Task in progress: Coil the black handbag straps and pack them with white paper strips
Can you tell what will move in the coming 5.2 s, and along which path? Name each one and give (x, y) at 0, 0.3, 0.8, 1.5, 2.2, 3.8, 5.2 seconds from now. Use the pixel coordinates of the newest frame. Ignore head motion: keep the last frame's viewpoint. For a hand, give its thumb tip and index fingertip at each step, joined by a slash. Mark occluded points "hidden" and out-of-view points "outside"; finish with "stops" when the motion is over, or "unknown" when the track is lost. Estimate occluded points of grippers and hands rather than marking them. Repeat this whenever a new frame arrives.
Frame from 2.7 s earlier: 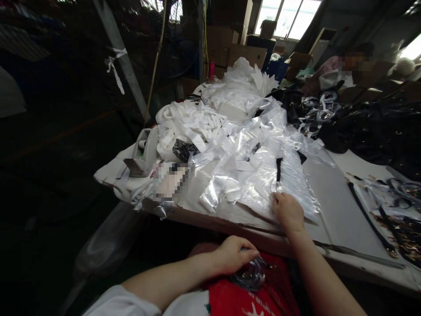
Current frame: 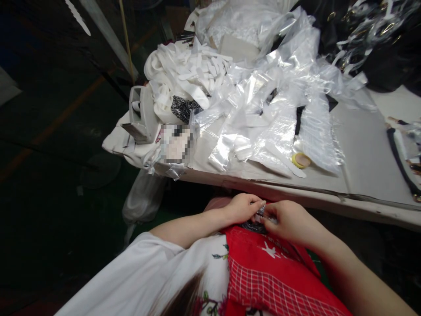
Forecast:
black strap in clear plastic sleeve: (257, 222) (259, 223) (265, 228) (265, 221) (270, 219) hidden hidden
white paper strip: (266, 216) (275, 214) (272, 209) (272, 203) (280, 202) hidden hidden
left hand: (266, 203)/(265, 212) (265, 204)/(263, 212) (275, 213)/(270, 217) (278, 201)/(268, 210) (276, 191)/(271, 202) (271, 190)/(269, 193) unknown
right hand: (266, 218)/(268, 224) (269, 214)/(278, 218) (262, 201)/(260, 208) (280, 202)/(273, 198) (293, 193)/(285, 198) (299, 194)/(295, 197) outside

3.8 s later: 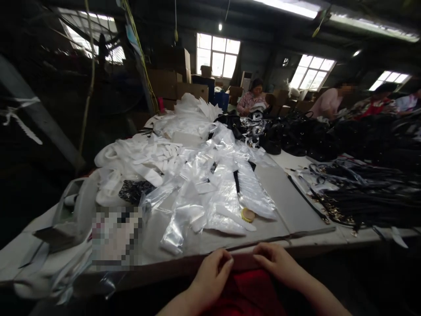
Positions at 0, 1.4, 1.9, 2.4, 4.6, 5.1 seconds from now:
black strap in clear plastic sleeve: hidden (319, 169) (333, 156) (339, 182) (384, 297) (306, 299)
right hand: (257, 255)/(256, 259) (314, 166)/(310, 168) (336, 156)/(328, 152) (329, 175)/(327, 175) unknown

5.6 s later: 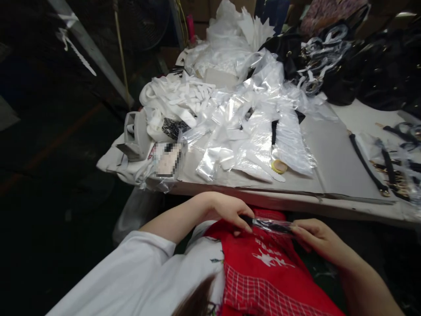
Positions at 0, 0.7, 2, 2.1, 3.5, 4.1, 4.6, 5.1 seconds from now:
black strap in clear plastic sleeve: (272, 226) (265, 221) (298, 201) (298, 205) (215, 209) (216, 205) (216, 202) (228, 196)
small thread snips: hidden hidden hidden hidden hidden hidden (227, 162) (245, 188)
left hand: (255, 236)/(248, 233) (254, 206)/(249, 225) (297, 209)/(304, 199) (299, 214)/(292, 207) (213, 217)/(207, 212) (184, 221)/(190, 214) (205, 199)/(210, 198) (220, 198)/(224, 193)
right hand: (289, 229)/(299, 246) (285, 220)/(287, 236) (303, 216)/(297, 224) (311, 217)/(308, 226) (176, 169)/(178, 170) unknown

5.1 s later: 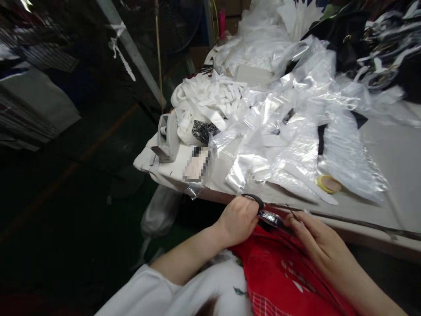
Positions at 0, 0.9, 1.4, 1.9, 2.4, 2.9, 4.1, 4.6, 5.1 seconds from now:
black strap in clear plastic sleeve: (266, 216) (257, 236) (252, 236) (260, 226) (269, 215) (307, 212) (334, 231) (309, 222) (324, 215)
small thread snips: (292, 212) (255, 218) (219, 182) hidden hidden hidden hidden hidden hidden
left hand: (256, 217)/(260, 211) (246, 233)/(253, 235) (243, 237)/(238, 240) unknown
right hand: (292, 224)/(287, 230) (255, 226)/(268, 236) (217, 189)/(227, 194) (192, 174)/(195, 170) (286, 226)/(278, 228) (302, 243)/(286, 240) (355, 254)/(332, 225) (326, 274)/(304, 267) (361, 239)/(341, 231)

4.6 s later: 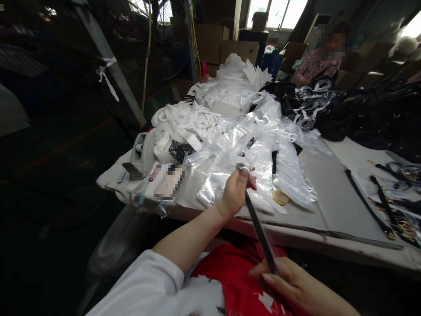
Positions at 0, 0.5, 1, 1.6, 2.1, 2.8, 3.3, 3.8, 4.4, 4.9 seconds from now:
black strap in clear plastic sleeve: (258, 226) (271, 220) (242, 183) (257, 191) (270, 225) (262, 217) (267, 211) (260, 251) (257, 257) (255, 270)
left hand: (248, 173)/(257, 179) (258, 194)/(260, 227) (228, 164)/(239, 177) (267, 196)/(262, 197) (270, 232)/(252, 238) (252, 193)/(265, 210) (266, 211)/(266, 214) (270, 233)/(272, 228) (264, 235)/(265, 240) (261, 254)/(259, 257)
right hand: (272, 272)/(259, 272) (296, 238)/(287, 235) (290, 231)/(282, 235) (278, 231)/(274, 255) (285, 227)/(279, 228) (270, 216)/(263, 209) (268, 215)/(265, 212) (260, 241)/(256, 239) (257, 254)/(251, 251) (276, 211)/(275, 216)

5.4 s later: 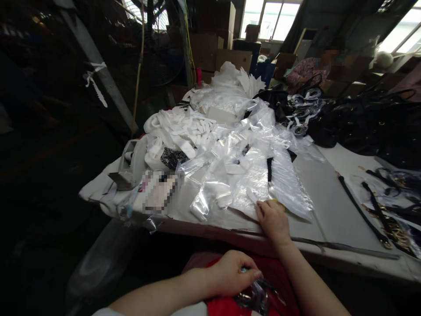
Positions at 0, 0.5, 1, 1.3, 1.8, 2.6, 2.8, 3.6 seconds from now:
black strap in clear plastic sleeve: (255, 295) (246, 279) (245, 284) (240, 290) (244, 291) (251, 283) (249, 282) (248, 286)
white paper strip: (253, 197) (290, 209) (249, 284) (249, 273) (258, 268) (255, 251) (255, 254) (255, 261)
left hand: (260, 274)/(261, 279) (252, 259)/(251, 266) (254, 257)/(252, 266) (249, 263)/(250, 273) (254, 261)/(253, 275) (257, 266)/(254, 271) (258, 258)/(254, 268) (261, 251)/(248, 269)
right hand: (258, 206)/(258, 203) (288, 209)/(287, 212) (256, 286)/(268, 300) (245, 275)/(252, 277) (252, 270)/(258, 275) (254, 248)/(255, 251) (261, 250)/(258, 257) (266, 254)/(260, 246)

